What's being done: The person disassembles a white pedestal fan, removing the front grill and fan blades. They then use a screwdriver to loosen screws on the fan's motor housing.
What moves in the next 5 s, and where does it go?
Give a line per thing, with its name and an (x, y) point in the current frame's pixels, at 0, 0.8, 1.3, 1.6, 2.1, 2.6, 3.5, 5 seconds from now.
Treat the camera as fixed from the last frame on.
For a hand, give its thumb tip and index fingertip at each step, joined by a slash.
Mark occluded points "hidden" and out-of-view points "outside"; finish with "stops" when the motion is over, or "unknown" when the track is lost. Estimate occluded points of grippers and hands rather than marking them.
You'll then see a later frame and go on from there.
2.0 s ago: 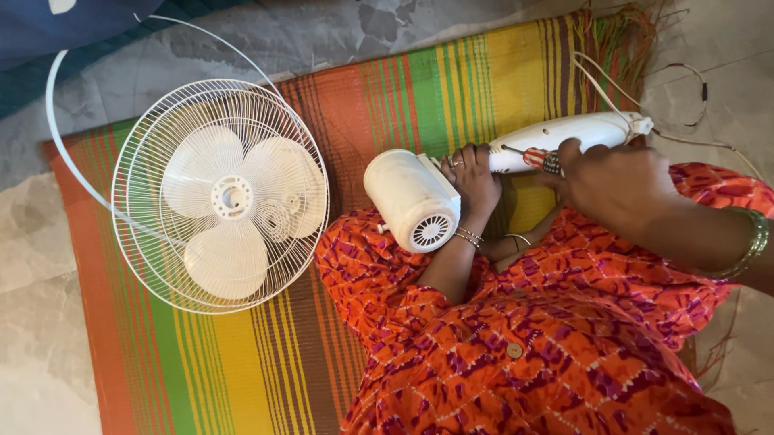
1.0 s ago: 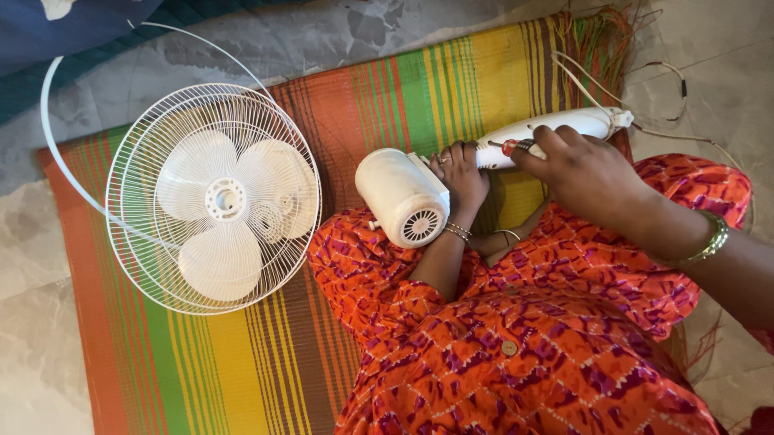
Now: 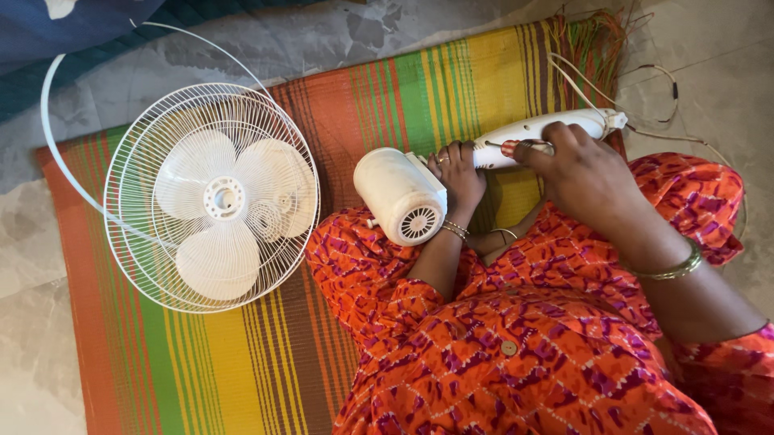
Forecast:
red, white and blue handled screwdriver: (515, 149) (517, 152) (516, 153) (517, 155) (514, 157) (560, 140) (559, 143) (519, 159)
right hand: (526, 168)/(523, 145) (527, 170)/(552, 156) (531, 173)/(540, 151) (524, 180)/(545, 140) (527, 177)/(534, 155) (594, 156)/(593, 133) (578, 163)/(596, 136) (523, 179)/(538, 148)

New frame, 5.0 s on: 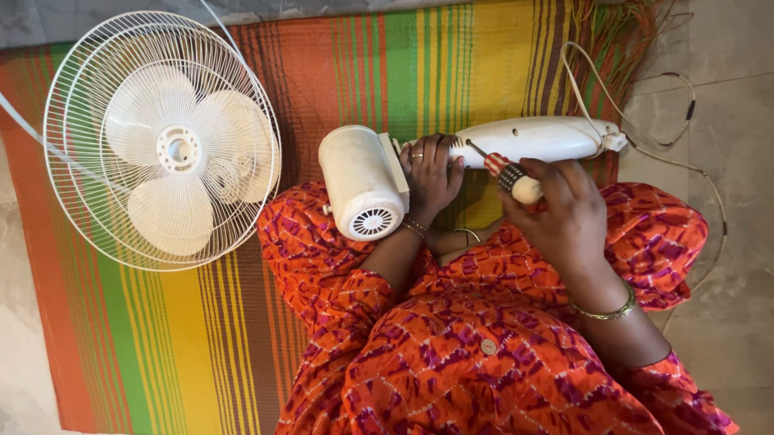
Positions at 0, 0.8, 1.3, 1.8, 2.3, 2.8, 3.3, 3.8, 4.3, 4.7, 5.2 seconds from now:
red, white and blue handled screwdriver: (504, 172) (493, 169) (490, 160) (498, 159) (474, 161) (480, 170) (485, 169) (491, 173) (485, 161) (475, 166) (499, 173)
left hand: (461, 156)/(452, 136) (457, 154)/(451, 137) (468, 168)/(460, 136) (485, 159)/(496, 131) (483, 169)/(488, 153) (485, 171)/(483, 155) (479, 162)/(486, 147) (479, 165)/(483, 145) (474, 156)/(479, 140) (470, 151)/(475, 135) (476, 150)/(474, 141)
right hand: (505, 193)/(526, 165) (476, 185)/(523, 178) (490, 189)/(502, 160) (498, 189)/(503, 150) (478, 171)/(486, 183) (491, 172)/(490, 182) (500, 182)/(493, 184) (468, 176)/(505, 142) (483, 188)/(482, 174) (486, 197)/(481, 202) (476, 189)/(517, 169)

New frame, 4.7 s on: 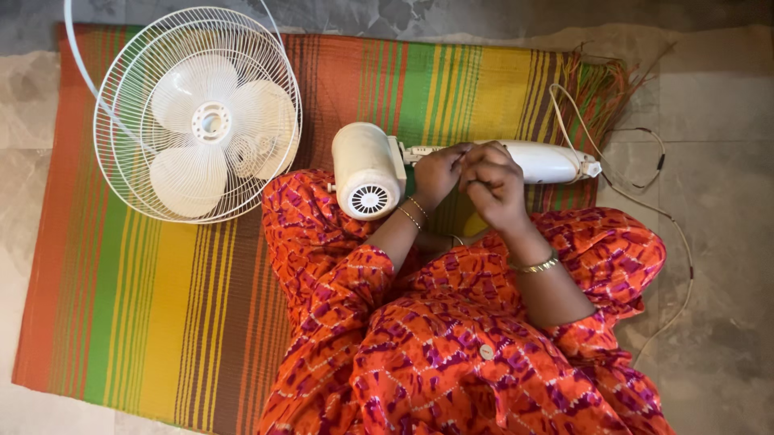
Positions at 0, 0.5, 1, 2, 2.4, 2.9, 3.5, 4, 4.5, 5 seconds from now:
red, white and blue handled screwdriver: (467, 162) (486, 172) (485, 175) (477, 180) (476, 182) (477, 185) (477, 185) (474, 179) (471, 178) (486, 177)
white fan motor housing with stand: (457, 160) (457, 163) (462, 165) (453, 168) (452, 170) (451, 169) (446, 174) (453, 170) stops
left hand: (463, 159)/(469, 146) (469, 159)/(468, 153) (463, 188)/(461, 149) (454, 205)/(449, 156) (455, 206)/(449, 158) (458, 210)/(452, 168) (448, 187)/(439, 158) (446, 216)/(441, 174) (447, 221)/(442, 194) (448, 219)/(445, 196)
right hand: (474, 183)/(469, 186) (465, 175)/(502, 163) (486, 203)/(475, 191) (477, 199)/(493, 186) (465, 203)/(503, 180) (455, 243)/(458, 236) (478, 211)/(521, 171) (464, 196)/(496, 184) (488, 210)/(464, 205) (516, 186)/(506, 190)

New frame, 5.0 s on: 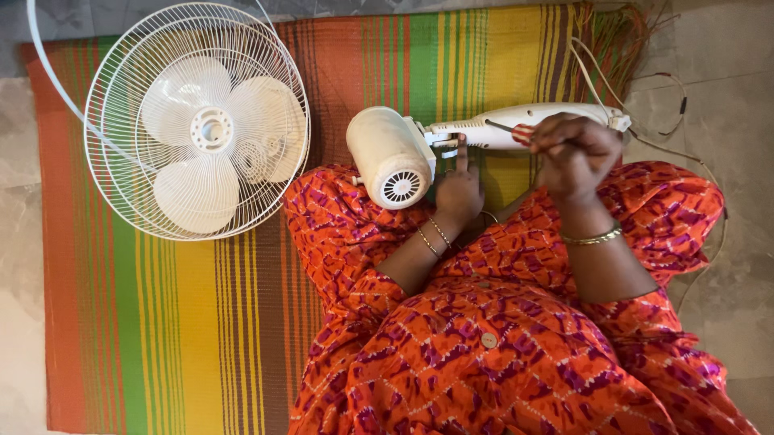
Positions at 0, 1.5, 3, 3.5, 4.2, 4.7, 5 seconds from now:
red, white and blue handled screwdriver: (521, 134) (603, 107) (558, 111) (566, 114) (568, 105) (579, 107) (575, 113)
left hand: (477, 188)/(471, 165) (470, 188)/(472, 162) (475, 185)/(473, 159) (546, 118)/(560, 94) (545, 112)/(551, 98) (545, 111)/(550, 102) (547, 121)/(549, 89)
right hand: (558, 138)/(547, 144) (665, 115)/(660, 117) (576, 117)/(565, 118) (586, 104)/(581, 103) (582, 103)/(588, 122) (567, 105)/(607, 100) (579, 129)/(578, 105)

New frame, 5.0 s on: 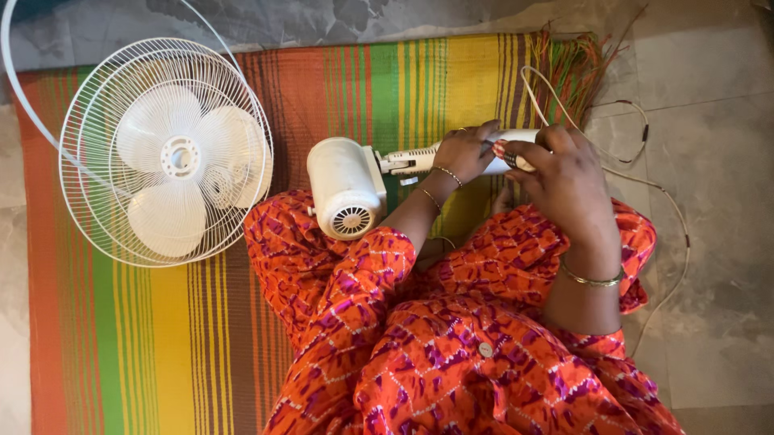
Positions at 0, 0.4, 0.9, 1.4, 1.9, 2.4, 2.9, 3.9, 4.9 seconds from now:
red, white and blue handled screwdriver: (508, 155) (507, 154) (498, 153) (502, 156) (513, 133) (507, 115) (495, 104) (493, 169) (486, 168)
white fan motor housing with stand: (437, 161) (438, 160) (432, 157) (436, 159) (425, 166) (418, 167) (397, 175) (410, 176) (418, 172)
left hand: (495, 152)/(497, 121) (498, 164)/(493, 111) (501, 162)/(494, 108) (503, 164)/(496, 110) (438, 222)/(433, 192) (393, 184)/(370, 146) (362, 131)/(344, 92) (385, 212)/(382, 194) (380, 213)/(382, 199)
right hand: (511, 171)/(509, 149) (503, 175)/(533, 134) (506, 178)/(503, 166) (501, 171)/(522, 156) (530, 149)/(536, 129) (525, 117)/(527, 95) (515, 76)/(519, 67) (507, 163)/(539, 161) (502, 187)/(500, 174)

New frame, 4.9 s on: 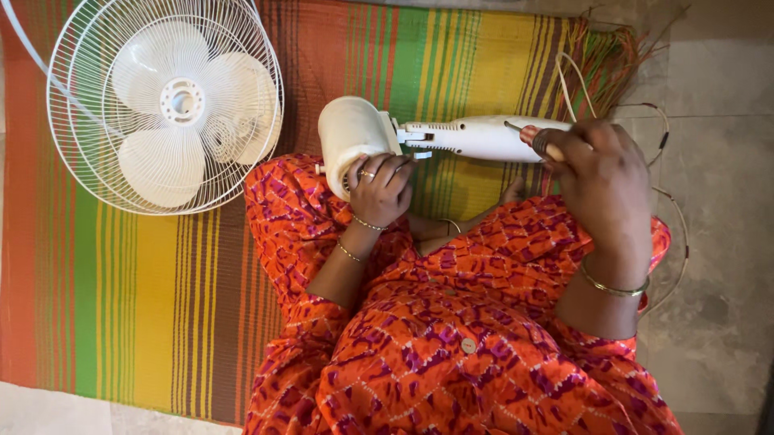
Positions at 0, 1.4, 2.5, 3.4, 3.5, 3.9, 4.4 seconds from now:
left hand: (407, 177)/(412, 162) (492, 165)/(487, 99) (414, 86)/(471, 69) (480, 169)/(482, 142) stops
right hand: (548, 161)/(551, 146) (532, 184)/(566, 141) (527, 188)/(544, 147) (510, 181)/(575, 106) (509, 172)/(572, 101) (507, 172)/(560, 116) (517, 164)/(562, 122)

